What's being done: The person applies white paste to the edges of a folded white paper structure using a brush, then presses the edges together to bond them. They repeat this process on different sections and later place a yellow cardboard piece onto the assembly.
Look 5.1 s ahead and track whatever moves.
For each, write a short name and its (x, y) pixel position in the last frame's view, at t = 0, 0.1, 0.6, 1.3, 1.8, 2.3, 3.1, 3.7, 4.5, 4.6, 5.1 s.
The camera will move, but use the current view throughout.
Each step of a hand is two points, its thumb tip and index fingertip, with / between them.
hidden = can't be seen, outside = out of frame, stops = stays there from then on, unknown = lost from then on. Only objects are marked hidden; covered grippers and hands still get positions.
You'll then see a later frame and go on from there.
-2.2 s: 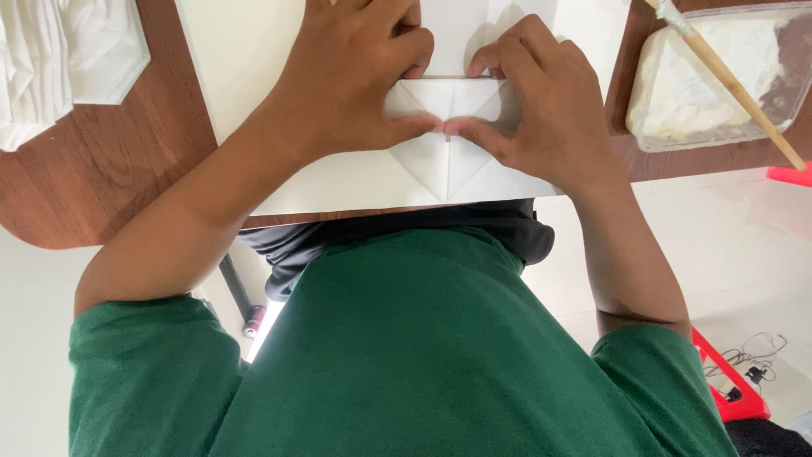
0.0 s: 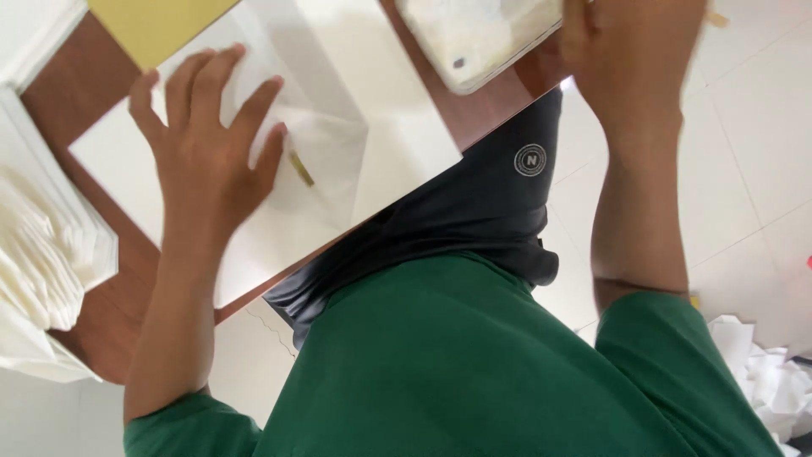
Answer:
folded white paper bag: (273, 133) (279, 117) (272, 122) (264, 116) (264, 116) (264, 116) (264, 116) (264, 116) (264, 116) (264, 116) (280, 116)
wooden-handled brush: hidden hidden (779, 16) (609, 85) (647, 73) (628, 83) (607, 91) (630, 118) (645, 119) (636, 139) (634, 266)
clear plastic tub of white paste: (480, 25) (480, 25) (480, 25) outside outside outside outside outside outside stops
left hand: (274, 111)/(274, 86) (326, 137)/(349, 69) (331, 103)/(320, 38) (499, 80)/outside (507, 78)/(464, 17) (507, 77)/(463, 17) (511, 74)/(464, 12) (508, 83)/(462, 20) (410, 230)/(411, 247) (315, 191)/(322, 218) (273, 186)/(249, 126)

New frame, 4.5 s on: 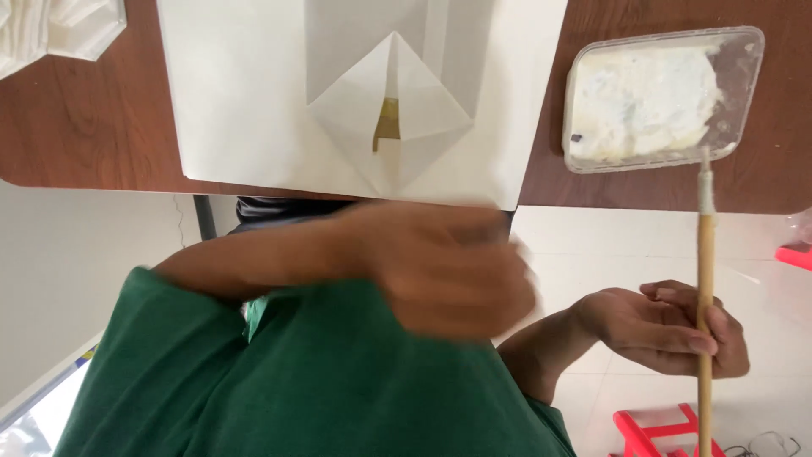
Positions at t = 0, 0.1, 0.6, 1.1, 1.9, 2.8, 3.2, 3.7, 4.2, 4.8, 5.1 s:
folded white paper bag: (393, 63) (393, 63) (407, 56) stops
wooden-handled brush: (705, 305) (690, 316) (628, 421) (602, 425) (504, 191) (477, 202) (509, 176) (503, 190) (587, 76) (584, 168) (585, 120)
left hand: (510, 276)/(483, 282) (424, 166)/(408, 192) (354, 114)/(383, 44) (374, 111)/(427, 31) (370, 112)/(428, 5) (369, 118)/outside (371, 119)/outside (372, 124)/(412, 21) (372, 126)/(412, 14) (372, 128)/(412, 14) (370, 128)/(406, 8)
right hand: (719, 344)/(713, 312) (698, 349)/(694, 315) (640, 423)/(636, 398) (597, 389)/(603, 367) (466, 155)/(472, 140) (439, 156)/(448, 146) (475, 132)/(472, 133) (478, 157)/(478, 150) (544, 64)/(525, 72) (527, 132)/(514, 122) (547, 108)/(530, 124)

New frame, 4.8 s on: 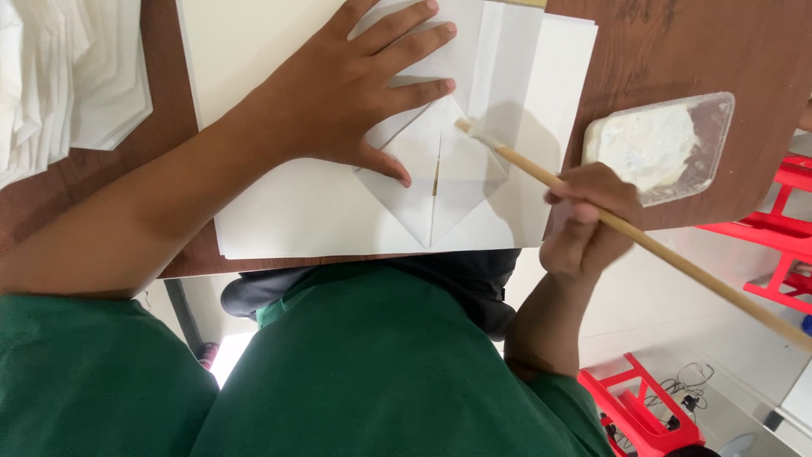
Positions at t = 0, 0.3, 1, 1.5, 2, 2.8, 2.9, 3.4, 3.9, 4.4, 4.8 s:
folded white paper bag: (444, 117) (442, 118) (443, 118) (450, 133) (450, 133) (450, 133) (450, 133) (450, 133) (452, 131) (447, 132) (444, 131)
wooden-handled brush: (637, 236) (639, 199) (592, 252) (628, 283) (578, 248) (651, 161) stops
left hand: (406, 185)/(446, 81) (404, 185)/(443, 77) (405, 186)/(445, 85) (459, 212)/(466, 187) (569, 203)/(583, 220) (691, 100)/(681, 119) (688, 100)/(678, 117) (545, 38)/(526, 42) (420, 156)/(403, 142) (409, 144)/(395, 147) (405, 140)/(389, 144)
right hand: (587, 206)/(559, 187) (606, 189)/(578, 192) (564, 221)/(544, 198) (596, 265)/(609, 261) (631, 273)/(624, 270) (690, 218)/(701, 223) (692, 217)/(699, 221) (701, 285)/(703, 285) (524, 170)/(521, 166) (484, 148)/(485, 146) (494, 152)/(490, 149)

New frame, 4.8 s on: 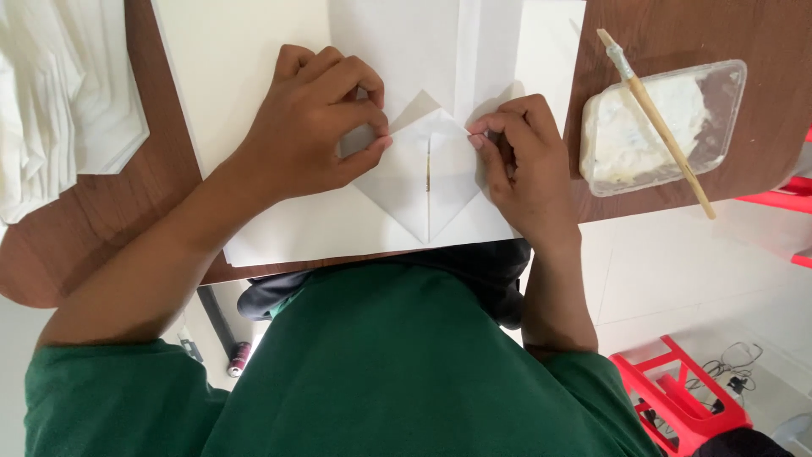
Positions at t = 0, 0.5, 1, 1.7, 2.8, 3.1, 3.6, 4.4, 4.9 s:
left hand: (386, 129)/(369, 135) (389, 125)/(361, 132) (391, 137)/(366, 139) (386, 136)/(366, 140) (382, 140)/(379, 138) (382, 139)/(376, 135) (379, 139)/(371, 139) (418, 155)/(371, 145) (419, 181)/(375, 145)
right hand: (480, 133)/(475, 130) (480, 132)/(479, 131) (474, 132)/(471, 129) (469, 135)/(467, 116) (445, 156)/(440, 173) (430, 174)/(441, 177) (426, 171)/(437, 179) (431, 131)/(476, 138) (440, 176)/(419, 163)

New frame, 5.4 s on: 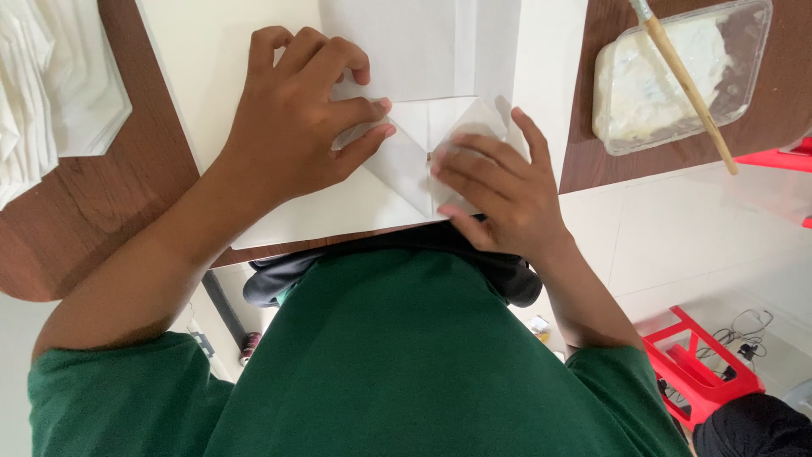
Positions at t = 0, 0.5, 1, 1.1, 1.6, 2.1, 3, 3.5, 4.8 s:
folded white paper bag: (425, 99) (425, 99) (427, 103) (428, 104) (431, 113) (434, 119) (427, 126) (425, 124) (422, 120)
left hand: (392, 113)/(376, 117) (383, 111)/(374, 115) (379, 111)/(365, 117) (378, 109)/(362, 117) (375, 117)/(366, 114) (392, 181)/(398, 196) (399, 193)/(390, 203) (396, 192)/(383, 194) (396, 160)/(425, 154)
right hand: (436, 205)/(433, 169) (424, 190)/(422, 132) (435, 213)/(439, 179) (441, 213)/(446, 199) (459, 193)/(457, 198) (464, 197)/(461, 202) (454, 194)/(455, 196) (444, 191)/(455, 192) (440, 158)/(452, 169)

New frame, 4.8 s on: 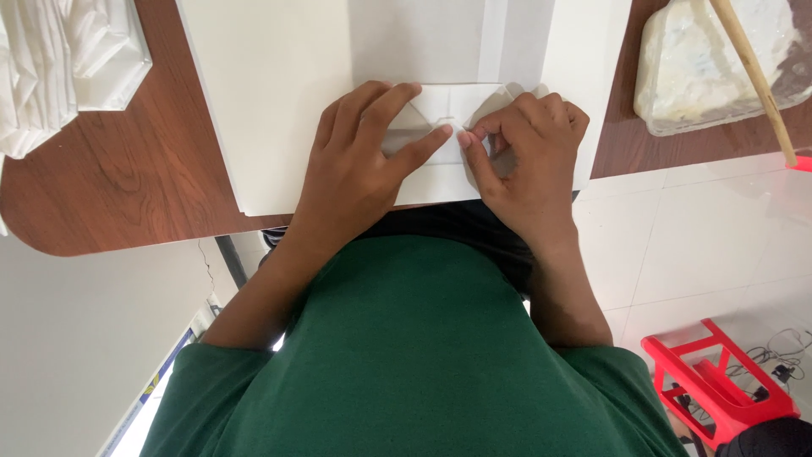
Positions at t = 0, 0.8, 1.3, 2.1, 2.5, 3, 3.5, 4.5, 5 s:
folded white paper bag: (447, 86) (449, 88) (446, 90) (449, 89) (450, 90) (459, 65) (551, 25) outside outside
wooden-handled brush: (747, 57) (747, 57) (747, 57) (747, 57) (747, 57) (721, 49) (744, 116) (665, 252) (658, 248)
clear plastic tub of white paste: (726, 61) (726, 61) (726, 61) (726, 61) (726, 61) (726, 61) (726, 61) (744, 44) (721, 43)
left hand: (418, 129)/(448, 122) (423, 132)/(448, 118) (433, 147)/(433, 111) (464, 211)/(454, 111) (458, 203)/(457, 117) (484, 190)/(461, 140) (618, 134)/(620, 81) (656, 129)/(721, 21) (641, 137)/(682, 4)
right hand: (464, 130)/(476, 142) (460, 128)/(485, 131) (458, 137)/(488, 114) (444, 209)/(480, 134) (446, 204)/(456, 122) (743, 101)/(761, 80) outside (785, 192)/(758, 190) (773, 185)/(756, 175)

